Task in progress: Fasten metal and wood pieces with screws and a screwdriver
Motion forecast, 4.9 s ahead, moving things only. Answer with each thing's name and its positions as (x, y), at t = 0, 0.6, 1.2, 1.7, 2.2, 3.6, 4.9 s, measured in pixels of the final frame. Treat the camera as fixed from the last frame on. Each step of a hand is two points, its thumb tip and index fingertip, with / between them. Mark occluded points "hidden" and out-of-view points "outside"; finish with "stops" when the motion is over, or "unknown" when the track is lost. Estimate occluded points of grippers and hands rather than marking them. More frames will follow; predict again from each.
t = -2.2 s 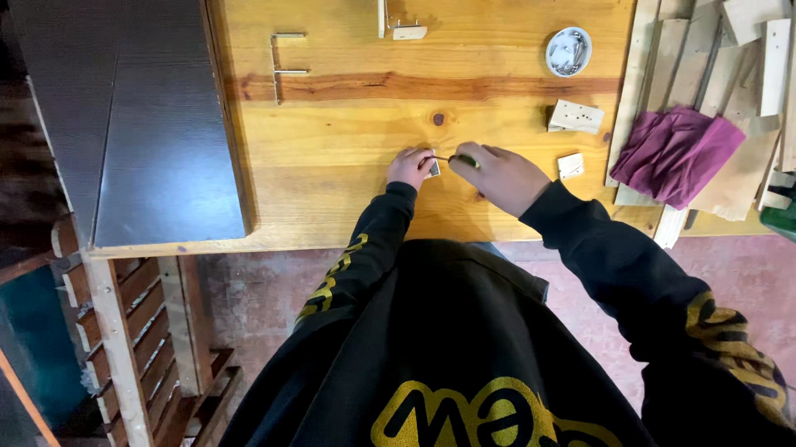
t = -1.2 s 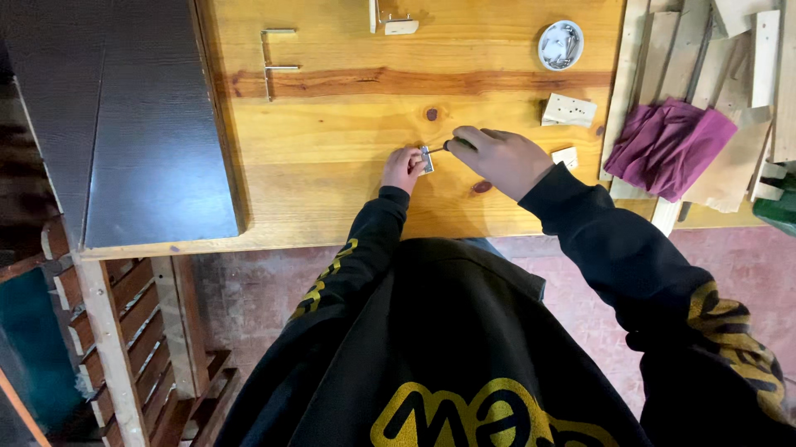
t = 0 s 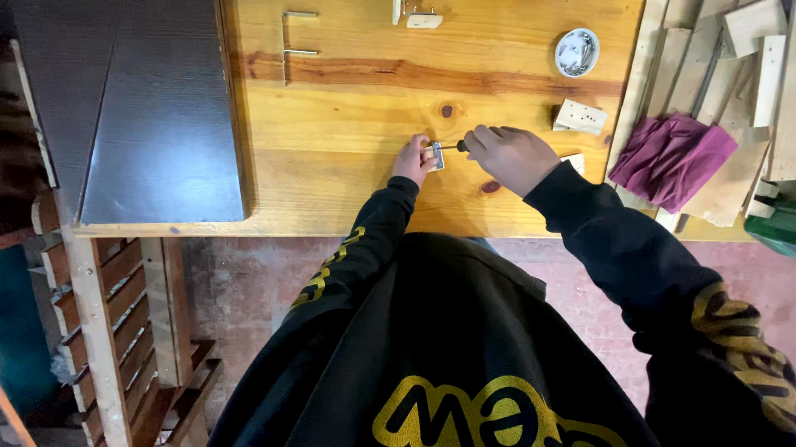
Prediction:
screwdriver with black and green handle: (461, 145) (466, 141) (475, 150) (509, 163) (494, 173) stops
small wood block with metal bracket: (434, 156) (435, 148) (436, 150) (436, 162) (436, 172) (441, 157) (382, 136)
small square wood block: (575, 163) (575, 163) (575, 163) (575, 163) (575, 163) (575, 163) (426, 154)
left hand: (438, 159)/(429, 140) (435, 151)/(428, 133) (434, 148)/(431, 123) (434, 159)/(432, 140) (434, 169)/(433, 149) (437, 158)/(435, 153) (380, 141)/(378, 132)
right hand: (470, 158)/(476, 144) (477, 156)/(483, 147) (472, 156)/(501, 158) (511, 186)/(518, 195) (521, 175)/(533, 178) (579, 45)/(569, 39) (424, 169)/(438, 137)

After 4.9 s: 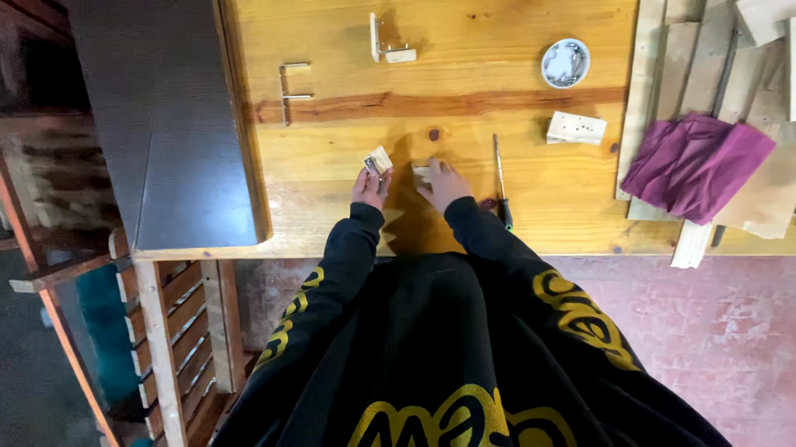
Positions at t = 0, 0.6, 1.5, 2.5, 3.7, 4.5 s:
small wood block with metal bracket: (378, 161) (397, 169) (395, 187) (399, 184) stops
left hand: (376, 166)/(376, 158) (393, 173)/(389, 168) (402, 200)/(397, 169) (405, 209)/(403, 203) (415, 218)/(411, 178) (416, 210)/(418, 199)
right hand: (421, 190)/(432, 158) (411, 195)/(411, 190) (423, 185)/(434, 177) (423, 188)/(432, 182) (420, 185)/(431, 179) (434, 174)/(444, 173)

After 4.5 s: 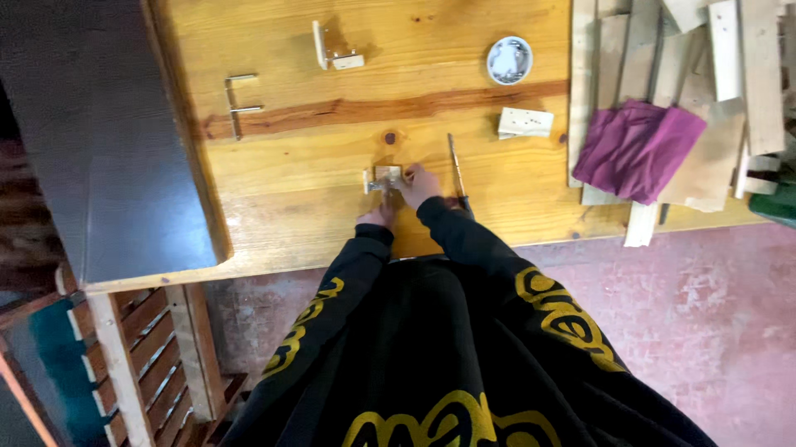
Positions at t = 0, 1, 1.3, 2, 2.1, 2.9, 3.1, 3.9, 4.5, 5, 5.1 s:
small metal screw: hidden hidden hidden (408, 188) (407, 190) (389, 184) (389, 185) (393, 185) stops
left hand: (387, 214)/(388, 202) (397, 204)/(385, 181) (391, 217)/(386, 182) (392, 218)/(390, 186) (391, 219)/(389, 186) (388, 221)/(388, 185) (387, 221)/(389, 184) (386, 219)/(390, 187) (388, 213)/(393, 191) (393, 215)/(387, 181) (394, 209)/(391, 181)
right hand: (402, 176)/(411, 174) (512, 73)/(508, 74) (512, 79)/(510, 63) (407, 190)/(410, 187) (406, 191)/(407, 188) (396, 189)/(393, 186) (397, 188)/(395, 189) (404, 186)/(401, 190) (396, 183)/(397, 184) stops

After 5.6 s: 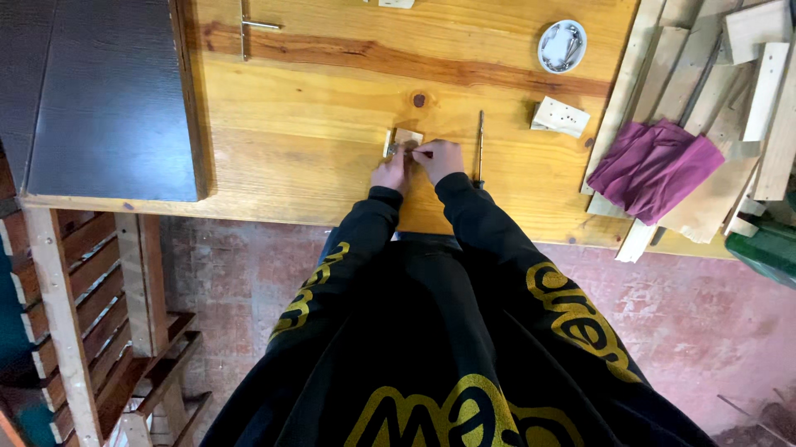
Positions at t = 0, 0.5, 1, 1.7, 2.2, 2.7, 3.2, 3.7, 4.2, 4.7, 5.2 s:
screwdriver with black and green handle: (480, 158) (480, 158) (486, 173) (452, 184) (448, 174) (441, 166) (436, 160) (439, 163) (431, 161) (427, 159) (436, 160)
left hand: (411, 170)/(404, 144) (415, 156)/(412, 148) stops
right hand: (412, 155)/(413, 151) (460, 184)/(486, 168) (493, 191)/(502, 191) (463, 197)/(467, 202) (458, 185)/(466, 183) (450, 183)/(455, 177) (446, 169)/(453, 175) (445, 170)/(459, 179) (446, 181)/(439, 173) (454, 163)/(444, 172) (436, 175)/(454, 154)

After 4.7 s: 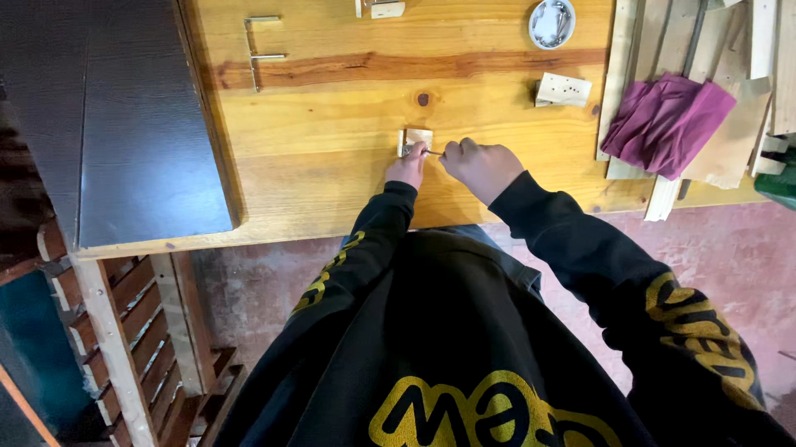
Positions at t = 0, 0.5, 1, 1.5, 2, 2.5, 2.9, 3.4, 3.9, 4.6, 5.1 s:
screwdriver with black and green handle: (445, 154) (454, 153) (447, 155) (450, 159) (454, 156) (449, 153) (451, 155) (447, 157) (447, 154) (454, 159) (465, 159)
small wood block with metal bracket: (402, 143) (401, 142) (403, 141) (401, 144) (401, 145) (402, 145) (402, 144) (402, 144) (407, 137) (420, 129) (429, 125)
small square wood block: (420, 139) (420, 139) (421, 138) (421, 138) (421, 139) (421, 140) (422, 138) (422, 139) (430, 138) (439, 147) (437, 143)
right hand: (470, 154)/(462, 164) (456, 168)/(469, 145) (463, 170)/(459, 161) (468, 165)/(463, 166) (461, 167)/(469, 158) (457, 167)/(454, 155) (449, 160)/(475, 166) (460, 171)/(461, 162) (451, 153)/(469, 162) (447, 169)/(470, 167) (473, 172)/(487, 164)

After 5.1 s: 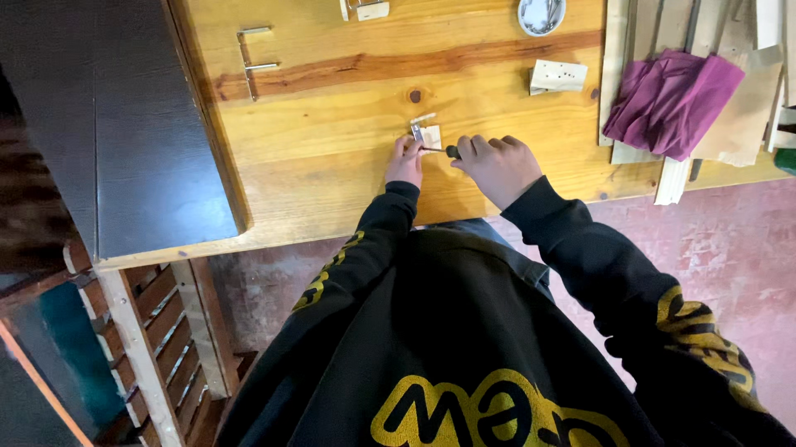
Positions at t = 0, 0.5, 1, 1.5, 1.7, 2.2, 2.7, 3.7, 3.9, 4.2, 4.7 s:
screwdriver with black and green handle: (449, 150) (448, 151) (450, 150) (448, 147) (448, 147) (450, 148) (449, 147) (452, 151) (466, 146) (502, 155) (504, 147)
small wood block with metal bracket: (420, 120) (429, 122) (438, 122) (437, 123) (442, 121) (449, 124) (452, 126) (454, 130) (452, 129) (445, 127) (427, 118)
small square wood block: (430, 138) (435, 137) (438, 140) (438, 140) (440, 141) (442, 142) (438, 147) (439, 152) (439, 150) (438, 148) (444, 141)
left hand: (420, 153)/(424, 144) (425, 151)/(427, 144) (429, 149)/(431, 144) (432, 149)/(433, 146) (435, 147)/(434, 140) (435, 150)/(432, 141) (432, 147)/(432, 142) (434, 148)/(430, 142) (432, 147)/(428, 142) (428, 151)/(423, 144) (437, 157)/(432, 153)
right hand: (458, 162)/(471, 153) (454, 162)/(453, 151) (462, 153)/(460, 155) (461, 152)/(458, 157) (463, 150)/(461, 158) (461, 151)/(463, 160) (460, 149)/(463, 158) (467, 146)/(461, 151) (471, 159)/(482, 154) (530, 168)/(540, 168) (520, 170)/(531, 160)

